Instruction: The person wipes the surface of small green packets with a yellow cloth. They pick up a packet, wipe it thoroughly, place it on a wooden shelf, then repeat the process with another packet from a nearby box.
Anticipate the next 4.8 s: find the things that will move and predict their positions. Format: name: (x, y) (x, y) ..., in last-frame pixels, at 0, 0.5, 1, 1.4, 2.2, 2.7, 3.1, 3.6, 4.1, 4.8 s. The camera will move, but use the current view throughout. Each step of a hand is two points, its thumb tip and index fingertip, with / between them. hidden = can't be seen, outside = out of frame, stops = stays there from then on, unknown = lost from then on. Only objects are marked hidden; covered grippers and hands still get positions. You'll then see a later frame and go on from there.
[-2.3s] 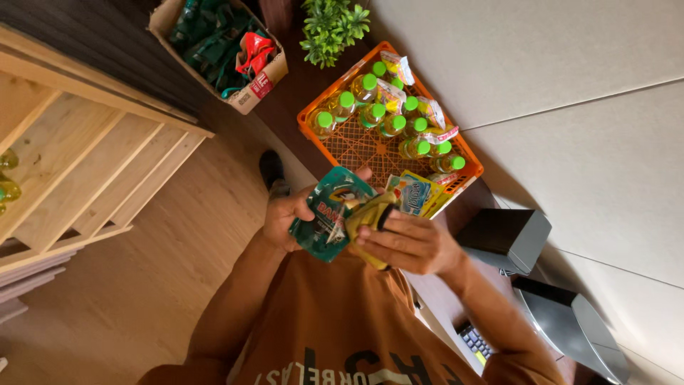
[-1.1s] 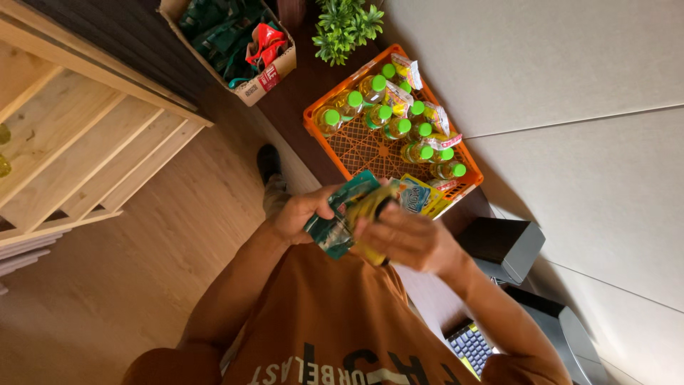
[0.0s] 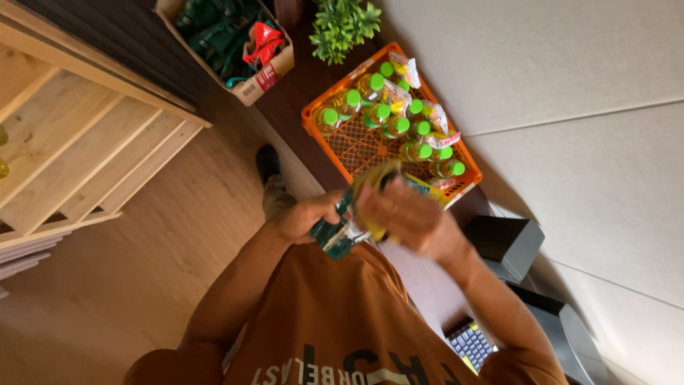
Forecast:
green sauce packet: (341, 222) (350, 216) (352, 203) (347, 206) (347, 201) (349, 199) (348, 196) (352, 190) (348, 192) (356, 187)
yellow cloth with black trim: (374, 197) (377, 188) (357, 212) (376, 188) (366, 206) (369, 214) (376, 206) (368, 223) (379, 206) (365, 230)
left hand: (336, 218)/(371, 202) (337, 212)/(368, 193) (318, 164)/(378, 169) (324, 160)/(378, 167) (331, 172)/(375, 167) (341, 190)/(377, 168) (332, 180)/(372, 164) (334, 176)/(373, 160) (333, 175)/(374, 152) (338, 173)/(379, 152)
right hand: (378, 215)/(366, 198) (383, 215)/(370, 181) (365, 225)/(343, 214) (380, 212)/(367, 190) (370, 222)/(357, 212) (373, 238)/(362, 227) (378, 221)/(365, 216) (374, 240)/(357, 235) (378, 223)/(367, 210) (373, 247)/(356, 243)

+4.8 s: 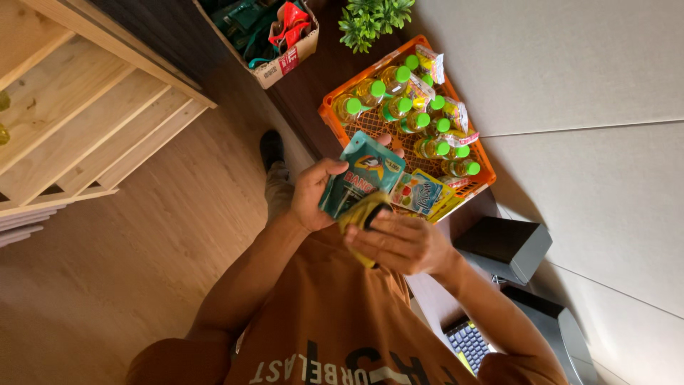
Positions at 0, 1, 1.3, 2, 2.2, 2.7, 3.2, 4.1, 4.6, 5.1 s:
yellow cloth with black trim: (366, 222) (367, 206) (363, 206) (366, 189) (354, 218) (356, 213) (364, 206) (376, 206) (372, 224) (402, 184)
left hand: (344, 162)/(387, 144) (349, 168)/(386, 148) (355, 167)/(391, 147) (314, 138)/(378, 136) (316, 139)/(379, 139) (315, 136)/(382, 135) (316, 139)/(377, 137) (345, 159)/(377, 133) (341, 158)/(380, 136) (349, 167)/(384, 149)
right hand: (372, 240)/(356, 236) (365, 229)/(356, 216) (358, 234)/(352, 216) (374, 215)/(354, 187) (367, 238)/(339, 221) (368, 225)/(343, 215) (371, 222)/(353, 208) (380, 237)/(366, 212) (380, 245)/(361, 240) (404, 209)/(390, 182)

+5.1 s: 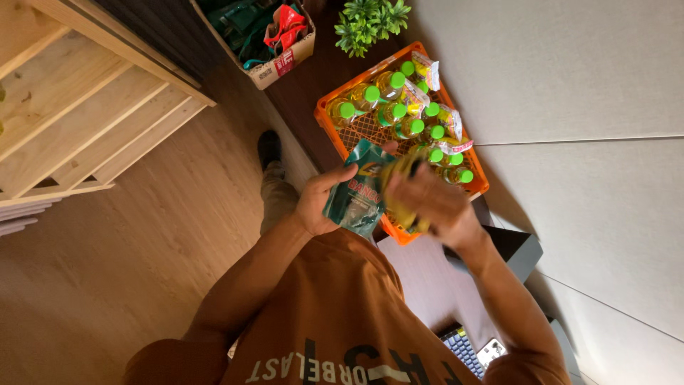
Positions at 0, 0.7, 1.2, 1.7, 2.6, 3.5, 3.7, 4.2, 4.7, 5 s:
green sauce packet: (360, 188) (356, 179) (228, 190) outside outside outside outside outside outside outside
yellow cloth with black trim: (404, 187) (343, 217) (254, 193) (70, 271) outside outside outside outside outside outside
left hand: (353, 166)/(388, 152) (308, 153)/(365, 157) (210, 184)/(253, 151) outside outside outside outside outside outside outside
right hand: (404, 212)/(393, 184) (355, 237)/(331, 228) (274, 214)/(236, 206) (88, 286)/(50, 249) outside outside outside outside outside outside

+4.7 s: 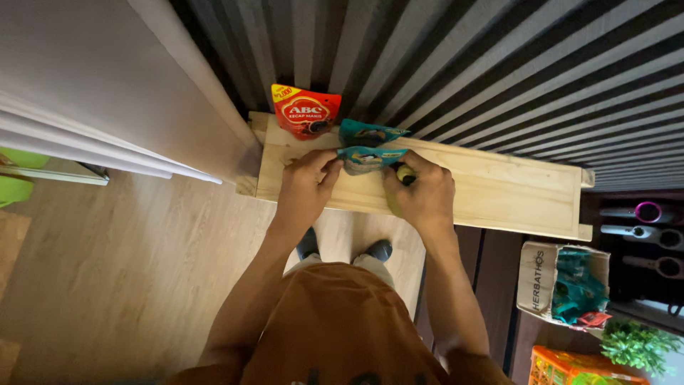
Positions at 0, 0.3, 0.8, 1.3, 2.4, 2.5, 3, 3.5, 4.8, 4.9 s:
yellow cloth with black trim: (400, 184) (447, 222) (459, 351) outside outside outside outside outside outside outside
left hand: (341, 163)/(335, 154) (330, 203)/(335, 195) (442, 315)/(439, 310) outside (592, 384)/(583, 380) (589, 354)/(586, 352) (575, 312)/(570, 310) outside/(629, 379) outside/(548, 371) outside/(552, 369)
right hand: (387, 168)/(392, 160) (447, 208)/(453, 193) (455, 353)/(465, 337) outside outside outside outside outside outside outside

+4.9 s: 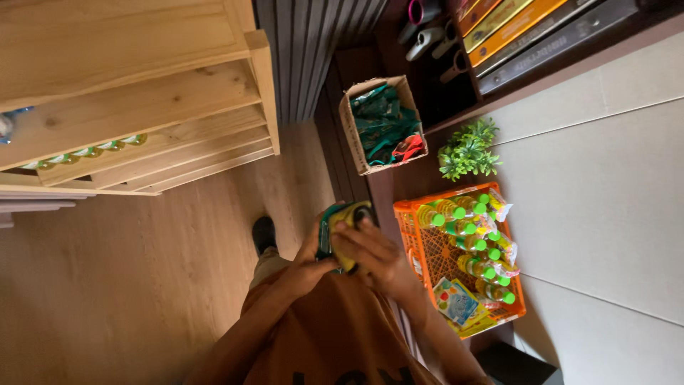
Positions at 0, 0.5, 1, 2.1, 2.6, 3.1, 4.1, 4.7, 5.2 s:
yellow cloth with black trim: (351, 230) (358, 208) (360, 210) (379, 222) (380, 229) (386, 223) (380, 217) (376, 230) (398, 231)
green sauce packet: (330, 232) (330, 225) (336, 225) (340, 230) (341, 229) (340, 234) (349, 227) (349, 232) (365, 248)
left hand: (341, 264)/(339, 209) (335, 254)/(339, 207) (343, 254)/(353, 203) (341, 257)/(349, 204) (339, 255)/(349, 203) (335, 258)/(351, 210) (347, 250)/(352, 203) (347, 252)/(352, 204) (365, 261)/(367, 216)
right hand: (361, 253)/(340, 235) (362, 232)/(341, 207) (362, 235)/(343, 207) (377, 241)/(359, 221) (379, 249)/(362, 233) (383, 245)/(372, 226) (375, 240)/(377, 211) (368, 249)/(374, 222) (390, 242)/(401, 225)

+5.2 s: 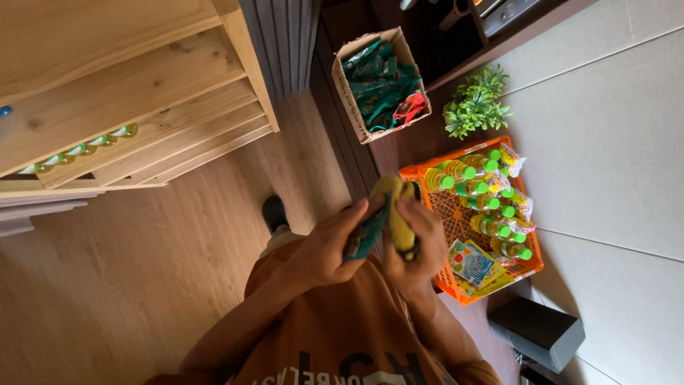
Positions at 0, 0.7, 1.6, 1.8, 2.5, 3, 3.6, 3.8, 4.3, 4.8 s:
yellow cloth with black trim: (398, 214) (404, 242) (414, 264) (414, 266) (426, 253) (406, 236) (409, 237) (410, 237) (407, 241) (404, 239)
green sauce packet: (364, 234) (369, 258) (387, 276) (384, 279) (370, 248) (359, 236) (360, 236) stops
left hand: (367, 247)/(363, 202) (373, 261)/(370, 250) (386, 272)/(381, 269) (391, 280)/(385, 274) (375, 247)/(378, 237) (375, 236)/(377, 230) (379, 240)/(382, 242) (379, 243)/(383, 244) (380, 246)/(381, 246) (381, 251)/(382, 251)
right hand: (390, 225)/(399, 208) (384, 261)/(398, 240) (389, 286)/(404, 260) (389, 285)/(402, 264) (401, 269)/(417, 250) (395, 247)/(397, 225) (389, 257)/(393, 231) (385, 261)/(394, 234) (387, 246)/(398, 236) (379, 249)/(397, 238)

